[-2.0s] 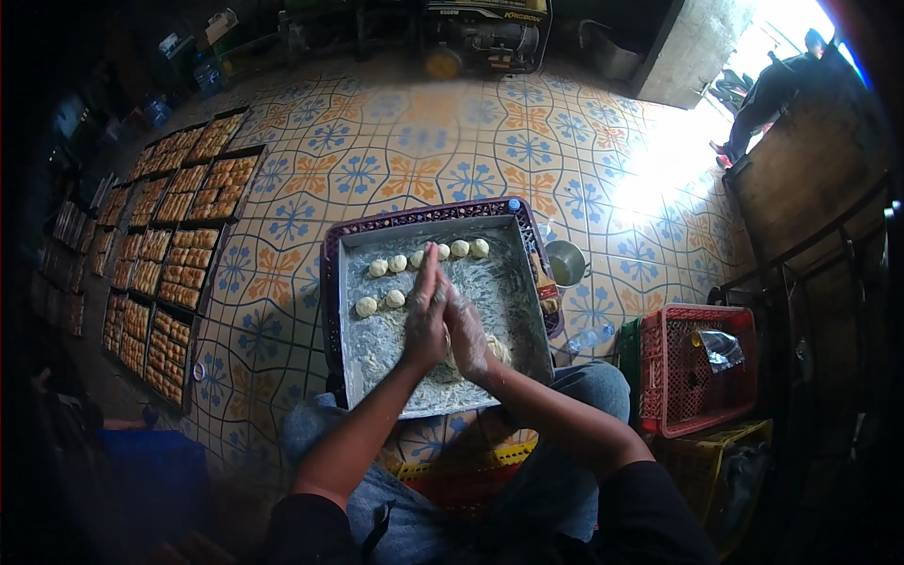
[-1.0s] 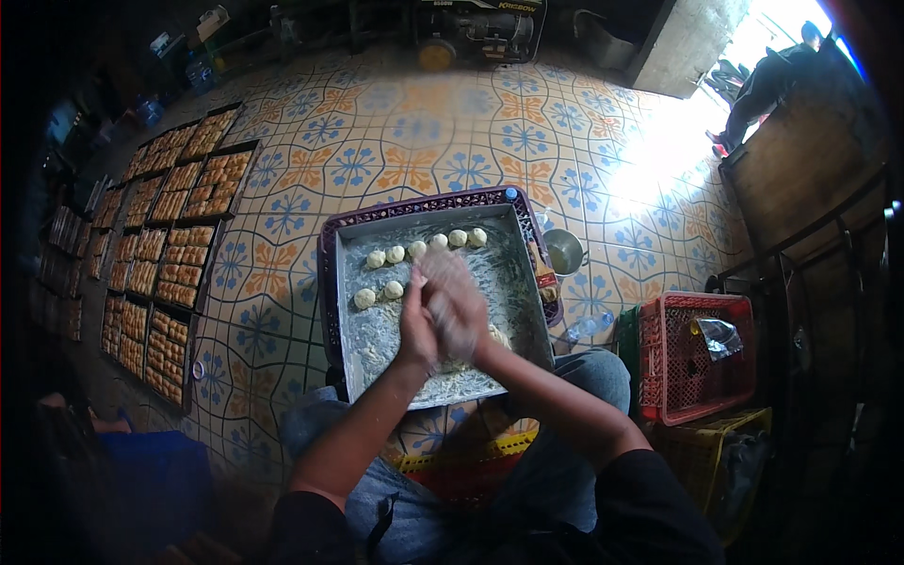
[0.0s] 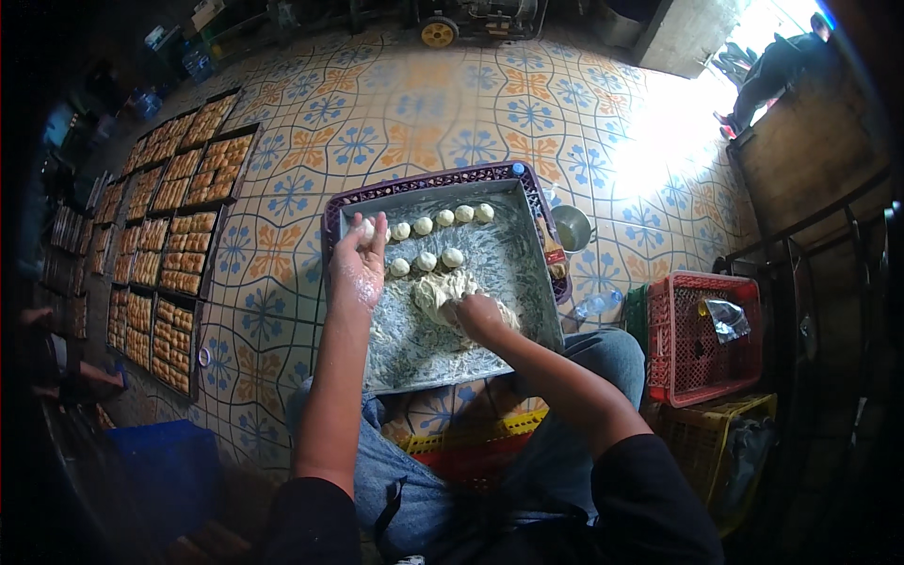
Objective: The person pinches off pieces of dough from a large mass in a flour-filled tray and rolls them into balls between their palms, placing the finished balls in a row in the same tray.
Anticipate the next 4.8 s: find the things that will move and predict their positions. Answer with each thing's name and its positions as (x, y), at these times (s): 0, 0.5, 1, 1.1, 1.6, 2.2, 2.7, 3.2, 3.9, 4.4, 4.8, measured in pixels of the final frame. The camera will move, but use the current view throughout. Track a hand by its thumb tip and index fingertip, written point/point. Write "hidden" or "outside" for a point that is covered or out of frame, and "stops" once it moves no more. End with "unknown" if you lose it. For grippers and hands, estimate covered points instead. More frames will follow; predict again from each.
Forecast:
pale dough ball: (364, 230) (369, 233) (446, 271) (472, 284) (457, 270) (450, 271) (430, 270) hidden hidden hidden hidden
small pinch of dough: hidden hidden (500, 275) (477, 270) hidden hidden hidden hidden hidden hidden hidden
left hand: (346, 221)/(357, 218) (359, 220)/(370, 211) (427, 240)/(455, 249) (438, 244)/(477, 257) (442, 246)/(463, 244) (449, 250)/(462, 254) (432, 236)/(453, 233) (492, 279)/(491, 241) (409, 100)/(430, 111) (402, 115)/(423, 125) (425, 198)/(430, 181)
right hand: (457, 322)/(462, 319) (471, 295)/(471, 297) (497, 295)/(488, 269) (493, 292)/(477, 254) (459, 294)/(457, 206) (455, 280)/(467, 207) (503, 222)/(488, 189) (485, 266)/(447, 251) (419, 100)/(406, 120) (415, 123)/(396, 142) (432, 182)/(409, 188)

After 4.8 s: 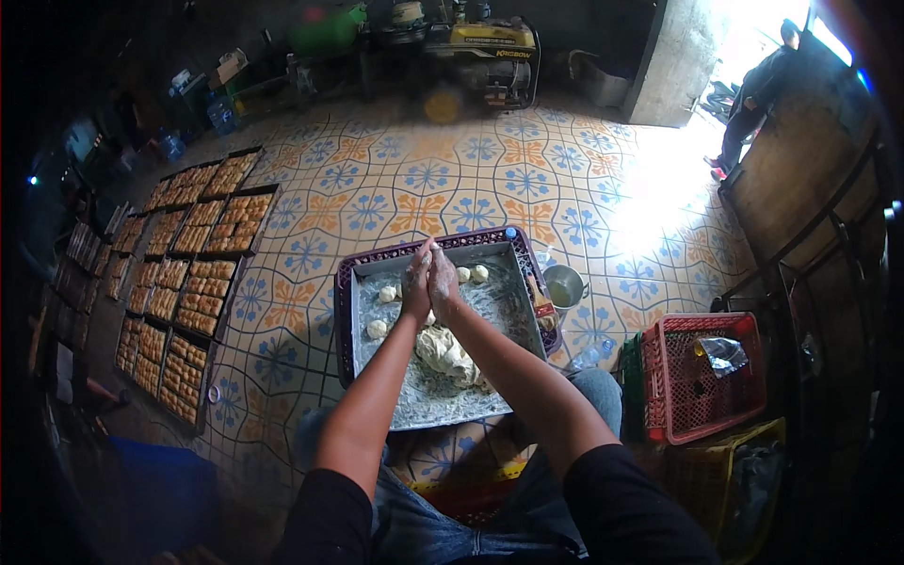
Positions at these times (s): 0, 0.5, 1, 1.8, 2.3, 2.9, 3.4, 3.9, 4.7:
left hand: (425, 252)/(431, 238) (418, 326)/(414, 306) (436, 304)/(430, 285) (447, 307)/(443, 285) (446, 306)/(437, 284) (472, 302)/(461, 275) (429, 282)/(448, 278) (436, 278)/(451, 275) (450, 285)/(439, 257)
right hand: (433, 238)/(413, 244) (421, 328)/(412, 321) (435, 302)/(427, 290) (431, 310)/(425, 305) (443, 305)/(429, 311) (468, 289)/(455, 283) (428, 307)/(431, 263) (466, 264)/(472, 241) (459, 299)/(437, 290)

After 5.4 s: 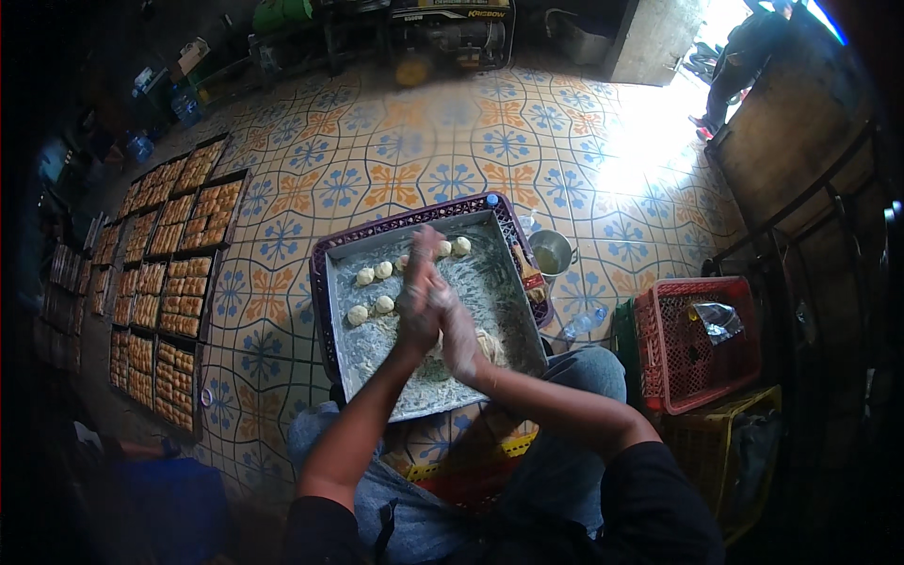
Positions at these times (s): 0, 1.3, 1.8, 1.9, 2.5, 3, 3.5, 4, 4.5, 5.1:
pale dough ball: hidden (421, 323) (427, 314) (428, 312) (435, 301) (436, 300) (438, 300) (440, 319) (456, 314) (466, 306)
left hand: (446, 288)/(438, 243) (374, 287)/(441, 270) (399, 307)/(445, 276) (397, 322)/(435, 275) (378, 283)/(447, 276) (373, 317)/(406, 263) (407, 297)/(471, 282) (361, 248)/(400, 252) (308, 236)/(345, 233) (334, 241)/(364, 241)
right hand: (436, 297)/(423, 268) (410, 346)/(385, 302) (404, 337)/(383, 301) (397, 376)/(369, 342) (416, 308)/(401, 284) (402, 363)/(378, 334) (430, 295)/(418, 259) (451, 250)/(451, 243) (456, 327)/(444, 310) (465, 310)/(465, 298)

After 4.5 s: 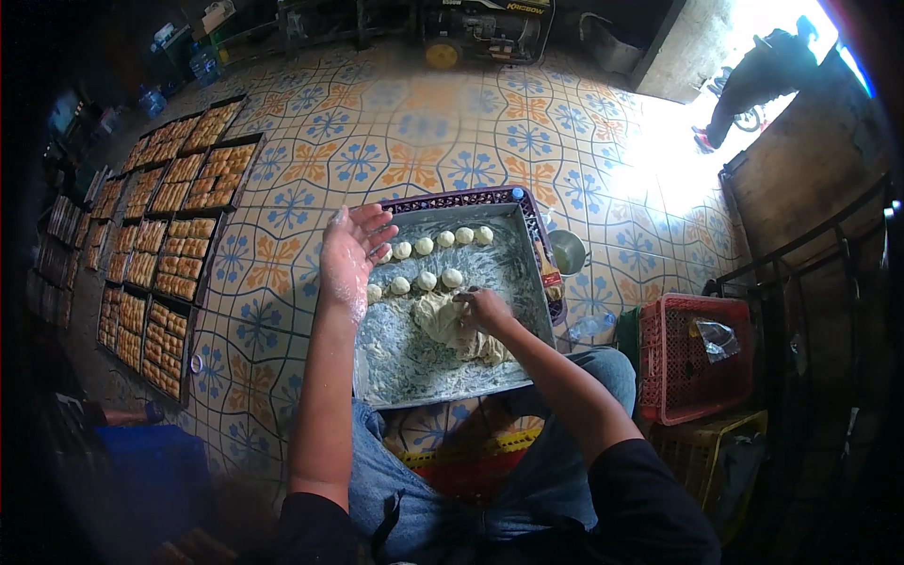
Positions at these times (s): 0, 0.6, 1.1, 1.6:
pale dough ball: (463, 307) (474, 299) (435, 275) (436, 280)
left hand: (330, 213)/(368, 213) (354, 221)/(384, 224) (414, 241)/(447, 254) (403, 245)/(439, 235)
right hand: (459, 320)/(448, 302) (470, 303)/(470, 292) (442, 290)/(434, 222) (472, 245)/(467, 198)

